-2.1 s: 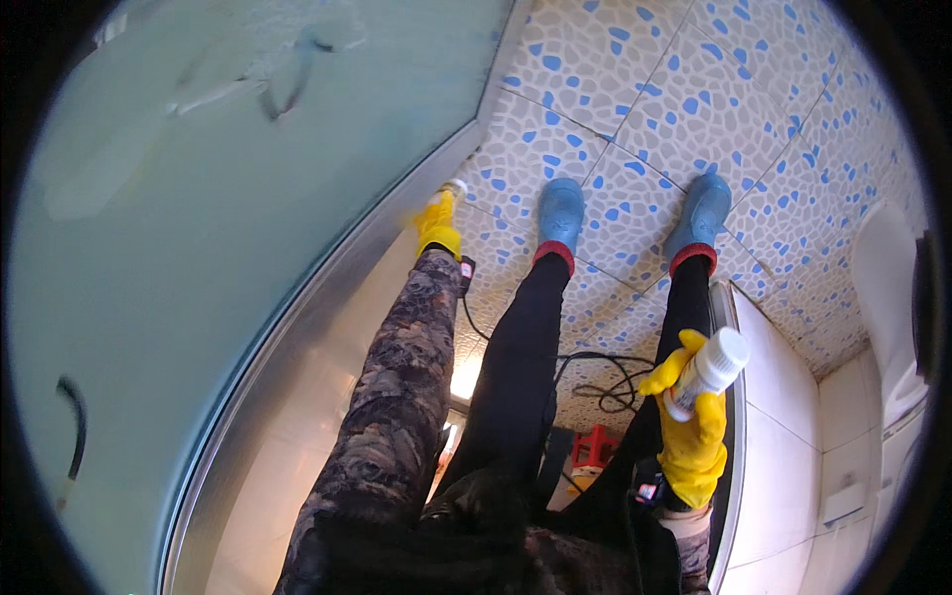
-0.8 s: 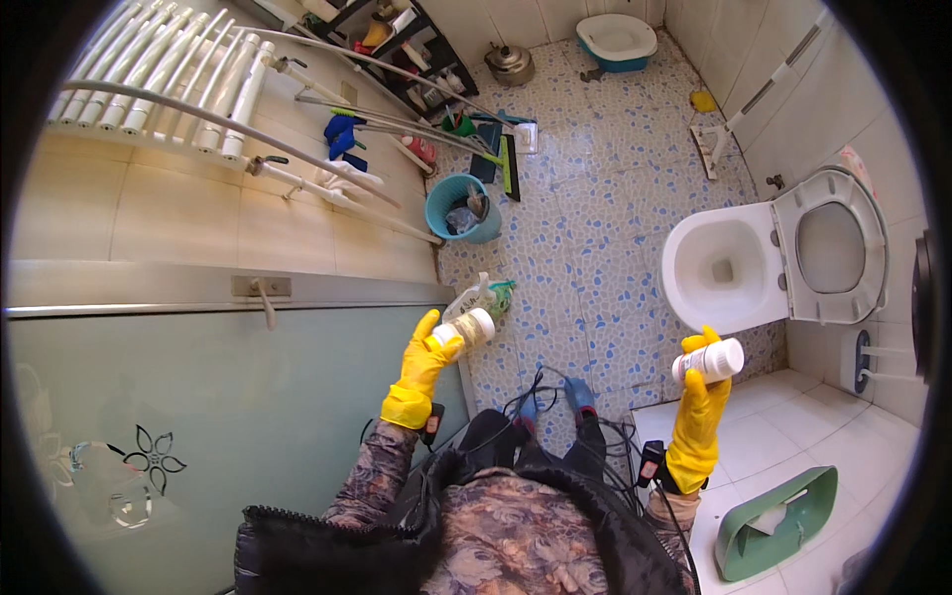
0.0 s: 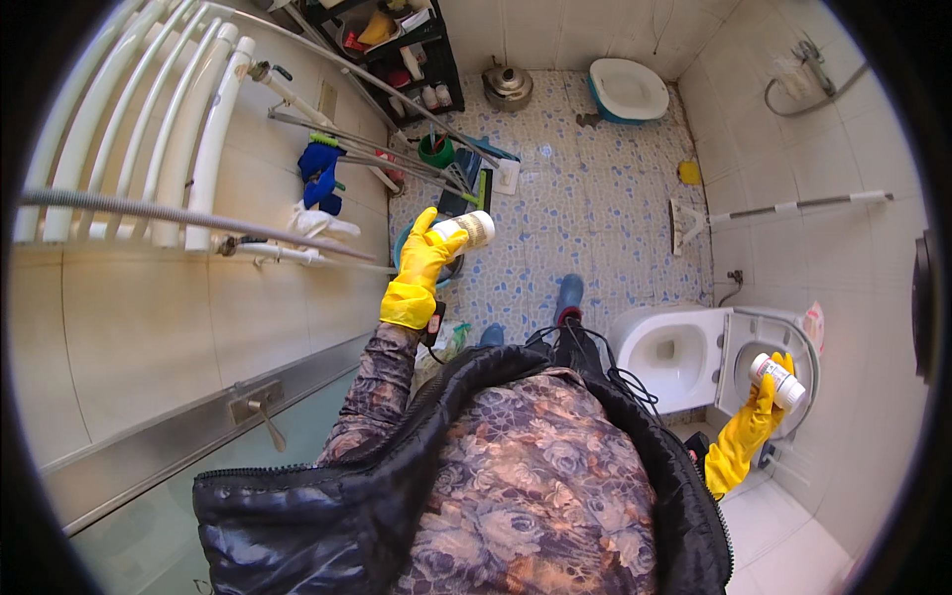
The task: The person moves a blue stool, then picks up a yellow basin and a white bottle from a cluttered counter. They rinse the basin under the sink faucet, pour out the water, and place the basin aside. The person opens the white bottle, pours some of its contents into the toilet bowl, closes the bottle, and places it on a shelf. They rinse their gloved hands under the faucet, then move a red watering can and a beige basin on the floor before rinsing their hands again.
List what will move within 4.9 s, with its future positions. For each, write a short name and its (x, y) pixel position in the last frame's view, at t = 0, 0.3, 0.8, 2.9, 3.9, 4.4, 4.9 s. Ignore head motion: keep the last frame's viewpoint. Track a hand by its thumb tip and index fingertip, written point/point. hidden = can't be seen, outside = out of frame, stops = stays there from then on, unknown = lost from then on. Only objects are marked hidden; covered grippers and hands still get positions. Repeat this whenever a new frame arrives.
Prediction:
white bottle with yellowish label: (466, 231) (457, 162) (467, 89) hidden hidden hidden hidden
white plastic bottle: (778, 382) (777, 178) (686, 41) hidden hidden hidden hidden
left hand: (461, 234)/(438, 210) (455, 159)/(421, 147) (457, 83)/(439, 94) (453, 84)/(451, 93) (565, 399)/(545, 404) (637, 489)/(626, 489) (597, 589)/(588, 588)
right hand: (771, 375)/(785, 358) (766, 173)/(773, 158) (674, 44)/(679, 31) (534, 76)/(527, 77) (452, 1)/(440, 15) (335, 183)/(333, 197) (336, 512)/(348, 513)

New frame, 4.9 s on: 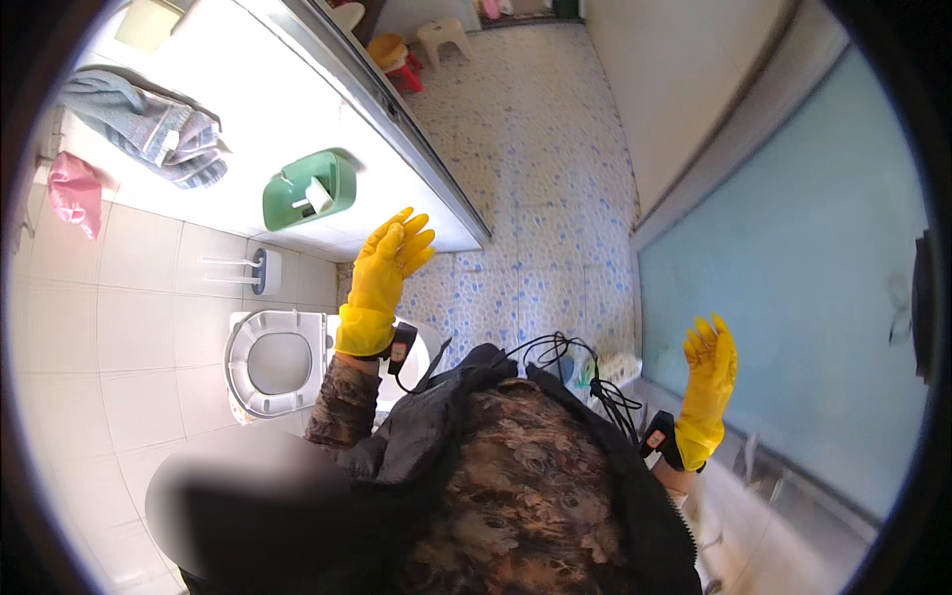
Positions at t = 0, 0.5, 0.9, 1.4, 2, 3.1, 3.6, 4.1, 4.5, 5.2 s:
left hand: (396, 229)/(410, 212) (491, 77)/(502, 75) (468, 33)/(474, 33) (376, 28)/(378, 32) (324, 23)/(328, 16) (306, 48)/(313, 39) (331, 31)/(330, 28) (345, 33)/(342, 28) (338, 25)/(338, 25) (322, 23)/(326, 21)
right hand: (730, 345)/(719, 324) (690, 91)/(676, 91) (683, 26)/(674, 29) outside outside outside outside stops

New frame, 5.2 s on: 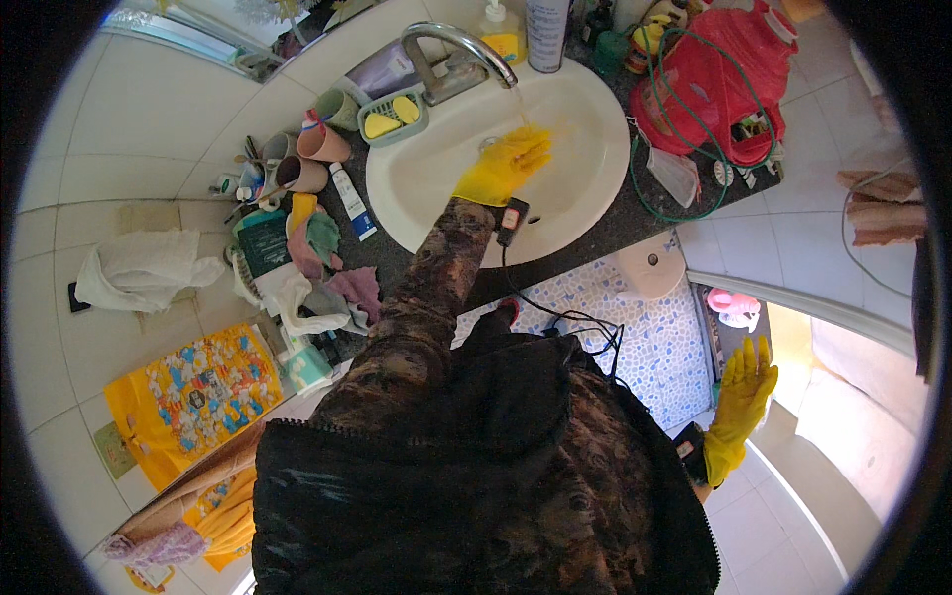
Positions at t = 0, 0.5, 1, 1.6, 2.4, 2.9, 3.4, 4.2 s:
red thermos jug: (711, 82) (711, 82) (711, 82) (711, 82) (711, 82) (716, 82) (725, 72) (821, 376)
green immersion heater with cord: (689, 123) (689, 123) (689, 123) (689, 123) (689, 123) (689, 123) (681, 109) (697, 232)
left hand: (517, 133)/(538, 125) (516, 108)/(534, 98) (454, 121)/(455, 105) (491, 118)/(491, 106) (494, 173)/(497, 151) (596, 147)/(581, 113) (672, 59)/(668, 66) (851, 218)/(853, 180)
right hand: (777, 373)/(762, 343) (775, 362)/(760, 335) (774, 358)/(757, 331) (771, 361)/(756, 335) (789, 174)/(799, 153) (755, 122)/(758, 117) (755, 110)/(753, 109) (808, 442)/(806, 424)

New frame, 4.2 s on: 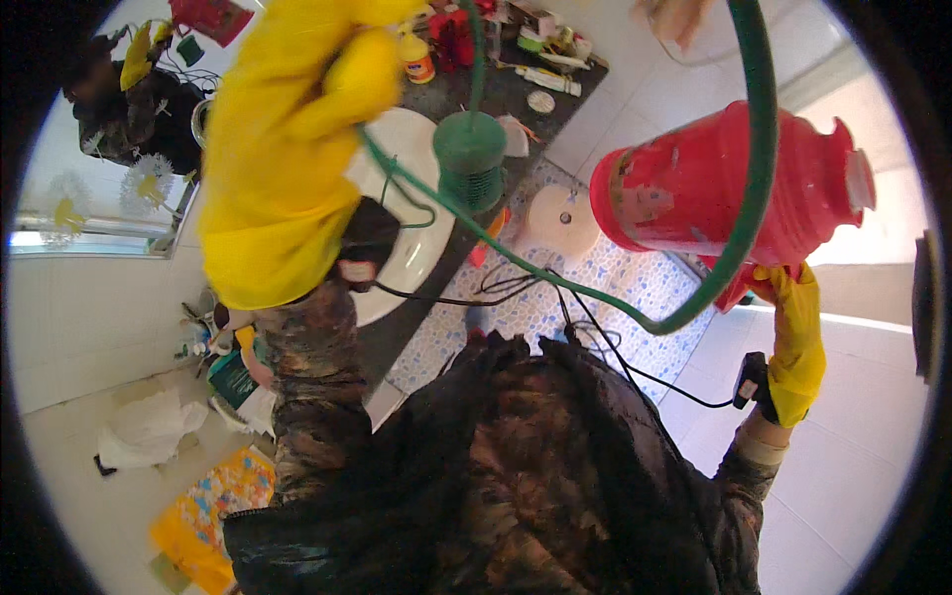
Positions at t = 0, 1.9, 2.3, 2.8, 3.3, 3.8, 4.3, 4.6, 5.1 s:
red thermos jug: (729, 190) (669, 185) (584, 138) (587, 184) (567, 162) (562, 153) stops
green immersion heater with cord: (470, 171) (496, 327) (518, 333) (526, 315) (494, 316) (524, 316) (610, 217) (656, 170) (662, 203)
left hand: (367, 60)/(390, 26) (478, 350)/(480, 352) (509, 363)/(513, 364) (515, 354)/(518, 355) (496, 359)/(500, 362) (520, 353)/(527, 357) (612, 254)/(614, 246) (626, 151)/(636, 154) (648, 183)/(652, 187)
right hand: (778, 263)/(769, 250) (680, 219)/(682, 214) (600, 160)/(603, 158) (605, 202)/(607, 201) (570, 167)/(571, 163) (595, 222)/(589, 208) (596, 310)/(575, 286) (700, 257)/(671, 257) (740, 239)/(739, 225)

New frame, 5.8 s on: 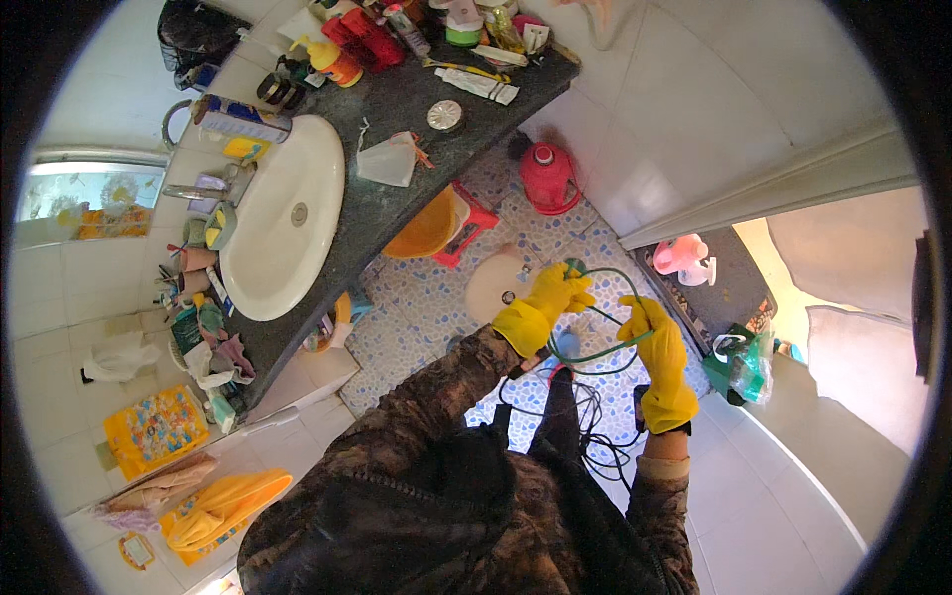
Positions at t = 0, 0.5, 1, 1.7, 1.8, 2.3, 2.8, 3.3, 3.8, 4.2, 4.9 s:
green immersion heater with cord: (598, 309) (575, 245) (567, 238) (604, 292) (606, 301) (621, 273) (624, 216) (628, 209) (618, 220) (618, 224) (619, 250)
steel wool scrubber: (519, 146) (519, 146) (519, 146) (519, 146) (519, 146) hidden hidden hidden (512, 194) (515, 189) (479, 215)
left hand: (585, 280)/(586, 278) (563, 206)/(563, 205) (538, 200)/(541, 200) (498, 202)/(497, 192) (490, 200)/(489, 191) (486, 211)/(485, 202) (502, 202)/(501, 189) (505, 174)/(500, 157) (509, 195)/(507, 172) (510, 209)/(512, 190) (474, 230)/(471, 218)
right hand: (632, 311)/(627, 305) (604, 246)/(603, 239) (574, 228)/(568, 225) (592, 266)/(584, 269) (598, 274)/(590, 277) (612, 243)/(609, 245) (610, 190)/(616, 183) (628, 195)/(628, 184) (621, 198)/(628, 192) (608, 211)/(614, 198) (624, 222)/(620, 221)

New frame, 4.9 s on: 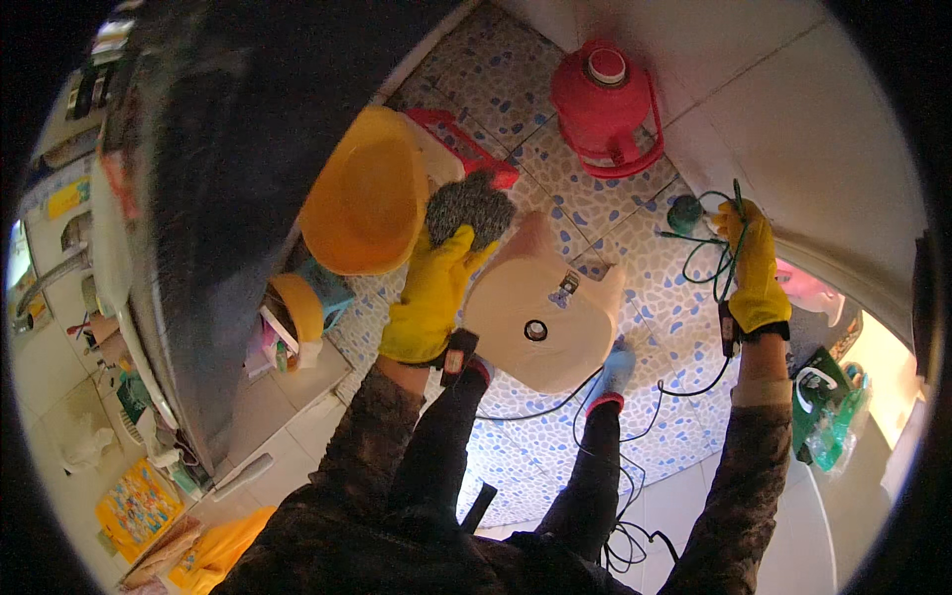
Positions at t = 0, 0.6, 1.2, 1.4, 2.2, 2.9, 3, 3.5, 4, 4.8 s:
green immersion heater with cord: (707, 238) (700, 204) (686, 171) (665, 163) (646, 192) (646, 192) (646, 192) hidden hidden hidden
steel wool scrubber: (469, 213) (326, 357) (312, 383) (302, 384) (264, 412) (296, 467) (295, 482) outside outside (252, 583)
left hand: (466, 229)/(463, 199) (337, 371)/(328, 352) (317, 389)/(312, 377) (307, 388)/(302, 375) (279, 409)/(287, 392) (319, 462)/(317, 449) (316, 474)/(315, 466) outside (344, 587)/(342, 581) (275, 593)/(273, 585)
right hand: (736, 209)/(727, 205) (723, 194)/(723, 187) (721, 108)/(713, 119) (678, 84)/(676, 68) (766, 342)/(760, 301) (808, 594)/(833, 562) unknown

